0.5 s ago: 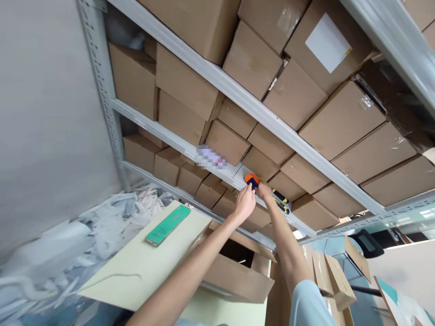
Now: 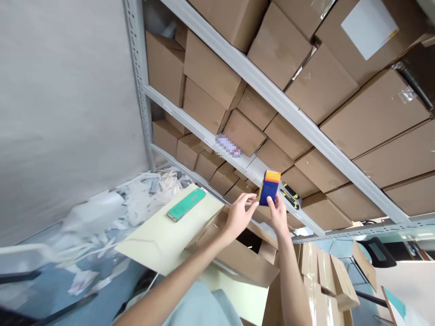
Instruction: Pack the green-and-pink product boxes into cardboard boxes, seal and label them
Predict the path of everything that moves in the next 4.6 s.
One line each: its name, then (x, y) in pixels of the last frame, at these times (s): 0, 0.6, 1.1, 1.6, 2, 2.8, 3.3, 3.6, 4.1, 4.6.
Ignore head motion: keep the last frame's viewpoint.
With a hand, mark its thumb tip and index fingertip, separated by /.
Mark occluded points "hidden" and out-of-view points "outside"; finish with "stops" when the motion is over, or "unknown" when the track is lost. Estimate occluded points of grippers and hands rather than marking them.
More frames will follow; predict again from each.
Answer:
brown cardboard shipping box: (241, 252) (241, 252) (241, 252) (241, 252) (241, 252) (241, 252) (241, 252) (241, 252) (231, 240) (239, 237)
orange and blue tape dispenser: (269, 187) (281, 232) (257, 259) (248, 281) (265, 259) (253, 229) (247, 226) (245, 230) (247, 233) (253, 236)
left hand: (256, 201)/(257, 197) (257, 250)/(264, 248) (247, 245)/(250, 229) (217, 267)/(226, 280) (217, 225)/(210, 231) (218, 216)/(212, 217) (212, 213)/(204, 216) (211, 221)/(207, 223) (211, 222)/(209, 222) (222, 220)/(219, 220)
right hand: (268, 194)/(266, 193) (269, 250)/(258, 238) (255, 270)/(254, 267) (253, 305)/(253, 310) (269, 282)/(280, 288) (256, 240)/(260, 248) (248, 236)/(254, 246) (245, 239)/(252, 249) (244, 243)/(252, 251) (248, 243)/(254, 251)

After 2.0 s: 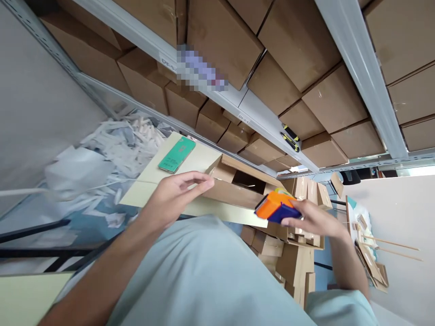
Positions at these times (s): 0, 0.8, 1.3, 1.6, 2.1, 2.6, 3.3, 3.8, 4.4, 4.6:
brown cardboard shipping box: (238, 186) (238, 186) (238, 186) (238, 186) (234, 185) (247, 184) (246, 187) (238, 186) stops
orange and blue tape dispenser: (277, 207) (258, 180) (252, 178) (250, 181) (252, 183) (257, 185) (282, 197) (308, 208) (296, 203) (292, 203)
left hand: (217, 183)/(210, 187) (214, 168)/(207, 170) (206, 165)/(197, 169) (207, 172)/(203, 174) (207, 172)/(204, 172) (220, 170)/(215, 169) (212, 170)/(206, 166) (212, 172)/(207, 168) (213, 173)/(208, 170) (213, 174)/(210, 172)
right hand: (281, 222)/(289, 223) (263, 188)/(265, 192) (254, 186)/(260, 192) (251, 188)/(257, 194) (251, 192)/(258, 195) (255, 192)/(259, 195) (283, 198)/(285, 202) (307, 212)/(317, 216) (294, 204)/(301, 208) (290, 205)/(295, 210)

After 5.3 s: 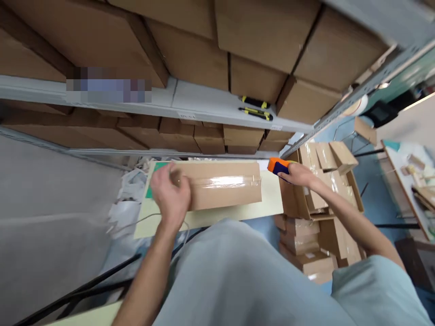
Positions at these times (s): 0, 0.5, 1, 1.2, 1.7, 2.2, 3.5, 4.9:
brown cardboard shipping box: (219, 185) (195, 195) (195, 195) (195, 195) (205, 184) (210, 185) (193, 181) (215, 190)
orange and blue tape dispenser: (279, 168) (230, 117) (200, 99) (200, 99) (209, 99) stops
left hand: (187, 176)/(179, 164) (225, 136)/(229, 122) (198, 129)/(199, 115) (192, 141)/(193, 127) (184, 180)/(165, 167) (189, 177)/(167, 164) (164, 157)/(176, 153) unknown
right hand: (278, 174)/(285, 176) (235, 131)/(237, 125) (204, 105)/(205, 101) (205, 102)/(208, 93) (254, 168)/(262, 160) (261, 174)/(260, 170) (255, 175)/(262, 166) (247, 206)/(247, 212)

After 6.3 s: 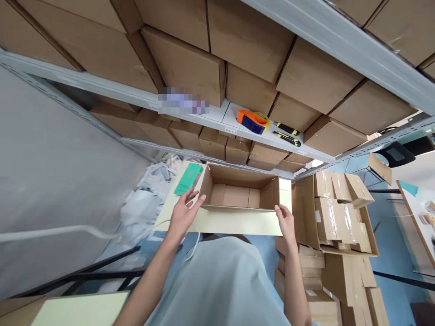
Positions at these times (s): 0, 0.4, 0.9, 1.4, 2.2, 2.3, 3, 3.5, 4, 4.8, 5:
brown cardboard shipping box: (241, 190) (240, 201) (239, 230) outside hidden hidden hidden hidden hidden hidden hidden
left hand: (203, 196)/(195, 189) (200, 210)/(193, 208) (180, 268)/(184, 254) unknown
right hand: (276, 206)/(275, 205) (278, 210)/(275, 211) (285, 234)/(282, 231) outside/(164, 325) unknown

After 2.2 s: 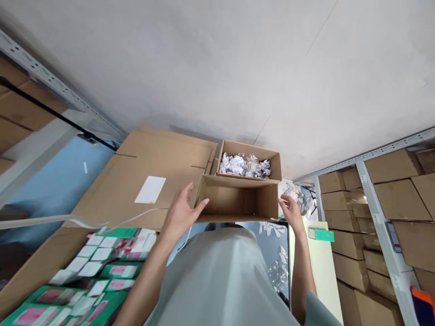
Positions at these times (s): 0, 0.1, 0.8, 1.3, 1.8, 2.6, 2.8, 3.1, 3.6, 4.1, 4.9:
brown cardboard shipping box: (237, 199) (238, 198) (245, 197) (245, 197) (244, 196) (246, 194) (246, 195) (249, 198) (246, 196) (242, 197) (247, 198)
crumpled clear plastic wrap: (252, 166) (252, 166) (252, 166) (253, 167) (267, 170) (238, 199) stops
small crumpled white paper: hidden hidden hidden hidden hidden hidden hidden hidden (248, 155) (255, 199) (258, 197)
left hand: (206, 197)/(193, 182) (213, 185)/(198, 168) (226, 172)/(226, 167) stops
right hand: (279, 198)/(279, 196) (279, 185)/(279, 183) (250, 169)/(250, 166) (254, 172)/(254, 170) (276, 180)/(274, 176) (249, 168)/(247, 164) (237, 172)/(232, 160) (235, 173)/(230, 162) (252, 159)/(252, 160) (263, 197)/(262, 199) unknown

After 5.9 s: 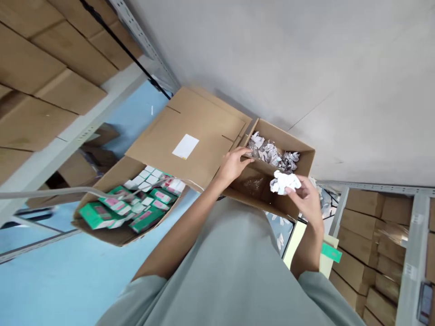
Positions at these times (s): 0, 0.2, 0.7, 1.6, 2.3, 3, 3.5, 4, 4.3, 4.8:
brown cardboard shipping box: (260, 188) (262, 186) (259, 189) (271, 250) outside outside outside outside outside outside
green-and-pink product box: (331, 253) (331, 253) (331, 253) (331, 253) (331, 253) (331, 253) (333, 252) (348, 261) (388, 320) outside
larger crumpled white paper wad: (284, 182) (249, 182) (317, 281) stops
left hand: (252, 158)/(254, 153) (252, 159)/(254, 153) (249, 162)/(241, 139) (254, 221)/(257, 214) (315, 297)/(314, 283) (345, 298)/(342, 285) (332, 262)/(333, 246) (348, 270)/(347, 256) outside/(389, 308) (340, 317)/outside
right hand: (285, 186)/(287, 175) (271, 198)/(273, 186) (293, 215)/(292, 218) (283, 315)/(272, 313) outside outside outside outside outside outside

